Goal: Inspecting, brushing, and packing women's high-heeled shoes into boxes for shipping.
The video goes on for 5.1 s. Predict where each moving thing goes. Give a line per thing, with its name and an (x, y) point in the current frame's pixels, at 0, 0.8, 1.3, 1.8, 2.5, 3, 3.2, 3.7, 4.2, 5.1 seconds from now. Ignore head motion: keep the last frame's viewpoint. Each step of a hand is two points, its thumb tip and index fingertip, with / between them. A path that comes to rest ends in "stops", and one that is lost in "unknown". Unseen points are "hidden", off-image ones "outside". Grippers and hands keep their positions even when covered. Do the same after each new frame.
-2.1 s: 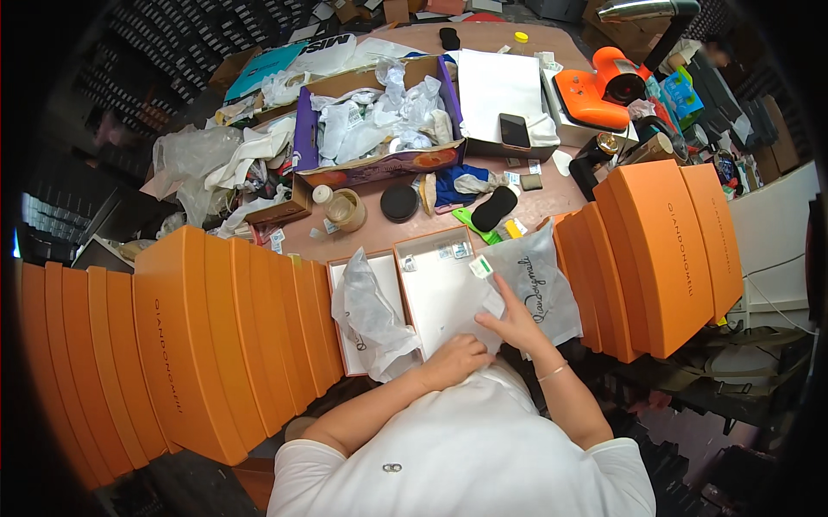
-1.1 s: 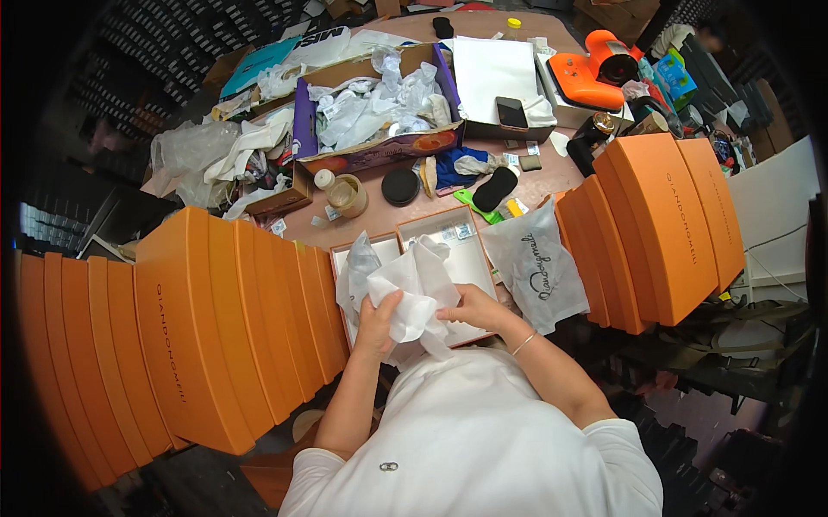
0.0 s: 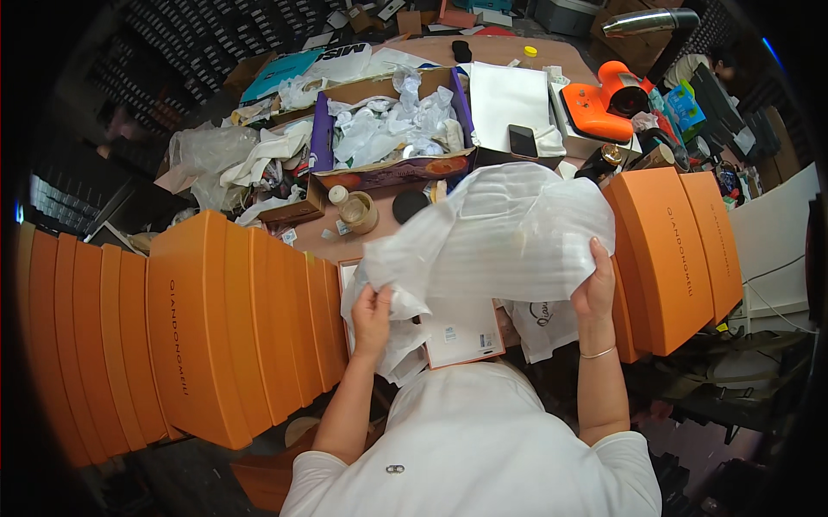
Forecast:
white tissue paper sheet: (489, 242) (457, 266) (458, 284) (457, 288) (445, 291) (461, 284) (442, 285) (432, 288) (420, 285) (415, 299)
shoe in white logo dust bag: (543, 323) (543, 323) (543, 323) (543, 323) (602, 307) (574, 318) (562, 301) (643, 351) (675, 330) (692, 357)
left hand: (387, 288)/(391, 285) (307, 290)/(330, 275) (352, 318)/(344, 310) (360, 305)/(354, 290) (452, 327)/(457, 302) (496, 316)/(501, 295) (498, 323)/(490, 314) (498, 321)/(488, 312) (493, 333)/(505, 305) (523, 298)/(533, 288)
right hand: (594, 240)/(580, 223) (596, 240)/(596, 229) (578, 255)/(589, 254) (457, 336)/(435, 292) (553, 332)/(553, 325) (552, 338)/(552, 337) (555, 333)/(551, 336) (561, 265)/(567, 264) (540, 313)/(546, 280) (616, 276)/(598, 270)

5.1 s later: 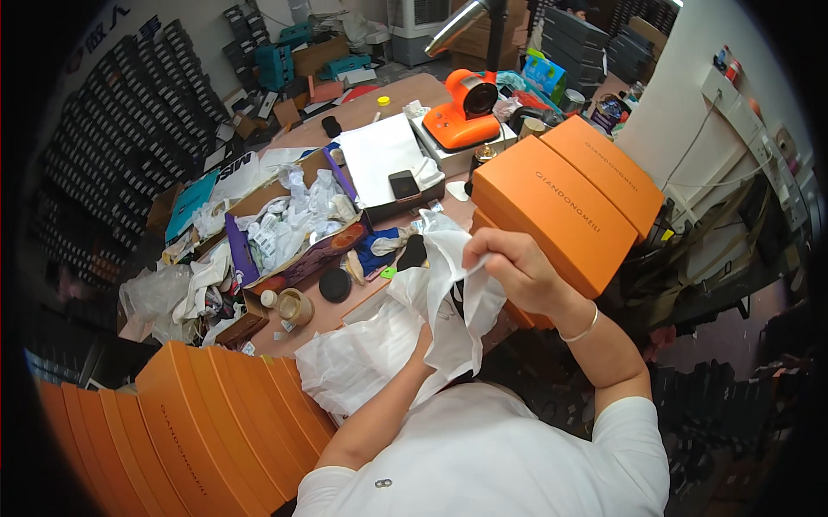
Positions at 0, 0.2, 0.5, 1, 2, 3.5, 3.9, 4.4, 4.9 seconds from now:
white tissue paper sheet: (362, 349) (362, 349) (362, 349) (355, 378) (424, 322) (438, 317) stops
shoe in white logo dust bag: (459, 295) (420, 295) (408, 265) (374, 335) (378, 332) hidden hidden hidden hidden
shoe in white logo dust bag: (320, 344) (320, 344) (320, 344) (320, 344) (320, 344) (348, 388) (346, 384) (394, 378) (390, 339)
left hand: (453, 317)/(460, 304) (435, 309)/(444, 297) (425, 312)/(397, 287) (338, 406)/(306, 409) (411, 358)/(402, 342) (349, 418)/(368, 412) (339, 408)/(363, 394) (353, 380)/(348, 362) (411, 346)/(405, 348)
right hand: (486, 260)/(468, 264) (499, 325)/(486, 329) (471, 311)/(469, 285) (410, 349)/(405, 336) (417, 389)/(410, 371) (363, 400)/(337, 389) (364, 398)/(343, 393) (438, 380)/(421, 357) (420, 369)/(416, 344)

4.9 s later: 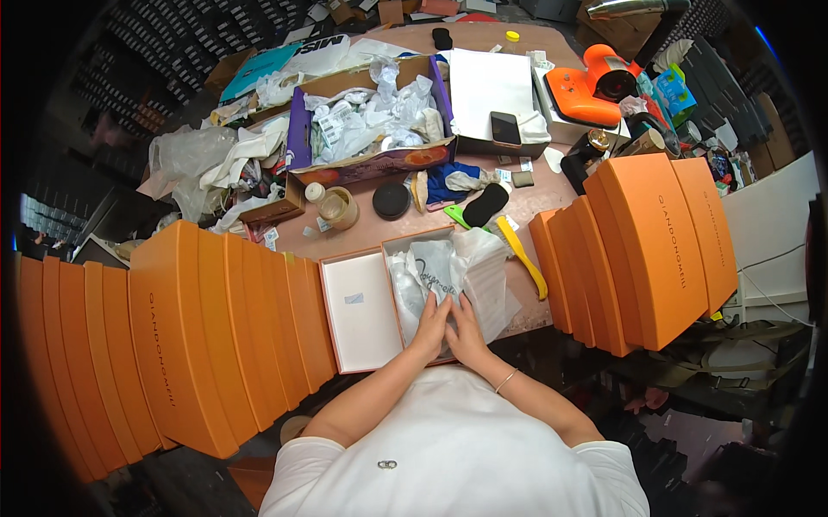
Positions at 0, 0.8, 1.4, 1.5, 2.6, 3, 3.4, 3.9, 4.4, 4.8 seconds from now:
white tissue paper sheet: (485, 278) (491, 274) (450, 299) (448, 300) hidden hidden hidden hidden hidden hidden
orange shoebox base: (430, 295) (430, 295) (430, 295) (430, 295) (441, 300) (430, 294) (700, 216) (710, 235) stops
orange shoebox lid: (362, 311) (362, 311) (362, 311) (362, 311) (440, 293) (422, 295) (717, 218) (733, 230) stops
orange shoebox base: (217, 339) (217, 339) (217, 339) (217, 339) (217, 339) (217, 339) (217, 339) (217, 339) (215, 381) (201, 380)
orange shoebox lid: (172, 343) (172, 343) (172, 343) (172, 343) (172, 343) (172, 343) (172, 343) (172, 343) (177, 405) (174, 398)
left hand: (448, 297)/(438, 293) (455, 297)/(438, 284) (453, 369)/(439, 330) (453, 369)/(440, 330) (413, 323)/(404, 306) (386, 321)/(404, 313) (648, 301)/(643, 243) (403, 425)/(366, 370) (186, 395)/(180, 380) (196, 421)/(210, 390)
right hand: (444, 323)/(451, 296) (477, 316)/(479, 294) (405, 272)/(406, 261) (403, 272)/(405, 261) (469, 300)/(478, 294) (437, 338)/(456, 291) (727, 350)/(747, 293) (775, 247)/(773, 232) (241, 399)/(222, 345) (255, 305)/(248, 291)

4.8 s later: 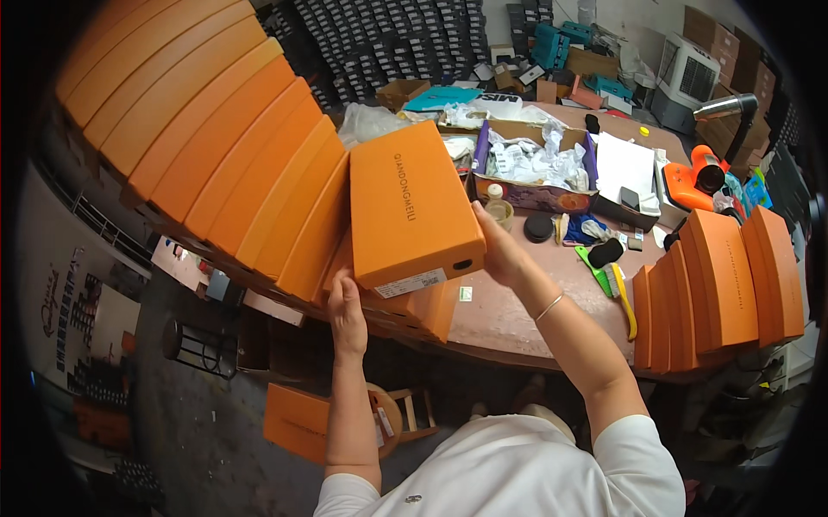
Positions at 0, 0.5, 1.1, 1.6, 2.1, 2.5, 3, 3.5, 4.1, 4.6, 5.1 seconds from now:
orange shoebox base: (417, 220) (553, 278) (572, 235) stops
orange shoebox lid: (411, 200) (546, 280) (493, 268) stops
black high-heeled shoe: hidden hidden (543, 283) (539, 286) (538, 273) (578, 284) (575, 274) (530, 279) (532, 287) stops
white dust bag: hidden hidden (539, 280) (535, 286) (515, 267) (515, 261) (498, 279) (486, 280) stops
crumpled paper shoe stuffing: hidden hidden hidden hidden hidden hidden (559, 275) (527, 282) (532, 275) stops
left hand: (344, 276)/(360, 272) (518, 334)/(505, 325) (493, 285)/(490, 276) (520, 282)/(509, 276) (481, 244)/(501, 246) (439, 221)/(451, 228) (478, 301)/(472, 297) (503, 269)/(534, 281) (505, 275)/(535, 286) (506, 276)/(540, 293) (529, 292)/(546, 309)
right hand: (474, 205)/(449, 211) (575, 324)/(571, 311) (530, 334)/(536, 313) (537, 323)/(542, 315) (562, 301)/(561, 291) (593, 333)/(603, 309) (588, 320)/(601, 303) (535, 297)/(541, 290) (536, 285)/(538, 274) (539, 288)/(541, 282) (539, 276)/(542, 248)

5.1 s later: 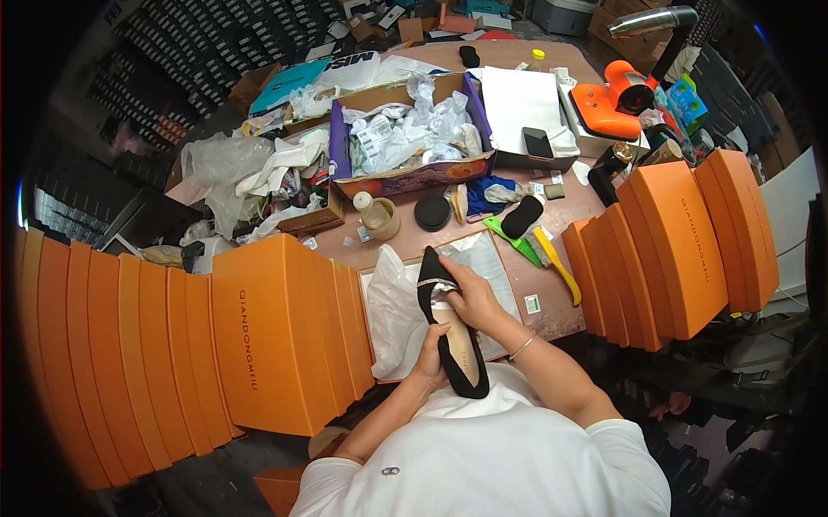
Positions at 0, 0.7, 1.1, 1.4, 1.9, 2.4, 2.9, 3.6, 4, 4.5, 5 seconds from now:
black high-heeled shoe: (450, 323) (383, 300) stops
black high-heeled shoe: hidden hidden (466, 264) (463, 254) (420, 282) (455, 292) (507, 342) (570, 257) (475, 294) (464, 311) (474, 317)
white dust bag: hidden hidden (468, 254) (451, 247) (414, 300) (450, 327) (468, 359) (479, 253) (504, 299) stops
white tissue paper sheet: (485, 265) (509, 273) (514, 256) (514, 256) (479, 293) (501, 326) (501, 326) (501, 326) hidden hidden hidden
crumpled paper shoe stuffing: hidden hidden hidden hidden hidden hidden hidden (556, 248) (470, 272) (469, 300) (466, 300)
left hand: (443, 321)/(470, 325) (480, 315)/(462, 299) (503, 355)/(504, 335) (487, 324)/(466, 297) (412, 312)/(419, 303) (442, 320)/(450, 321) (472, 358)/(476, 347) (486, 310)/(487, 292) (453, 281)/(489, 287) (449, 300)/(468, 296) (472, 316)/(475, 306)
right hand: (450, 293)/(444, 258) (554, 289)/(546, 286) (480, 283)/(483, 249) (474, 284)/(481, 248) (477, 333)/(470, 312) (485, 308)/(490, 290) (520, 351)/(504, 322) (599, 286)/(608, 266) (502, 325)/(507, 295) (487, 300)/(486, 302) (473, 302)/(475, 290)

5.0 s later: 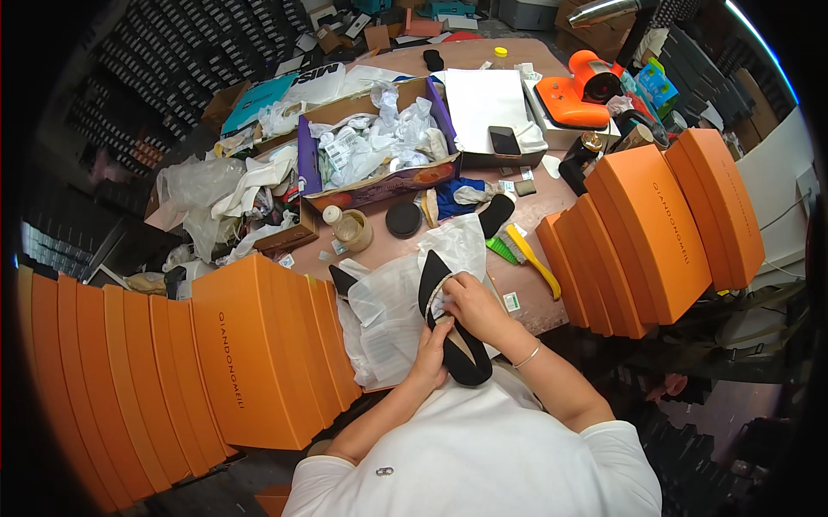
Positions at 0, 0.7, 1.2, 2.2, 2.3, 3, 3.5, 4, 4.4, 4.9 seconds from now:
black high-heeled shoe: (452, 321) (458, 312) (449, 295) (387, 336) (391, 334) (387, 315) (383, 319) (414, 332) (407, 349) (383, 317)
crumpled paper shoe stuffing: (441, 304) (447, 290) (440, 273) (389, 307) (385, 311) hidden hidden hidden hidden hidden
yellow shoe brush: (532, 260) (532, 260) (532, 265) (415, 292) (466, 216) (409, 382) (406, 323) (450, 260) (452, 303) (414, 384)
left hand: (450, 319)/(452, 309) (451, 322)/(467, 302) (455, 306)/(451, 278) (386, 346)/(398, 326) (387, 342)/(400, 330) (392, 322)/(412, 300) (374, 317)/(390, 300) (398, 316)/(432, 300) (416, 319)/(422, 313) (381, 280)/(399, 275)
right hand: (449, 306)/(449, 294) (500, 278)/(503, 239) (533, 266)/(534, 247) (449, 252)/(433, 226) (457, 244)/(442, 219) (444, 310)/(420, 304) (423, 351)/(401, 302) (431, 286)/(423, 281) (473, 347)/(440, 341) (460, 309)/(434, 295)

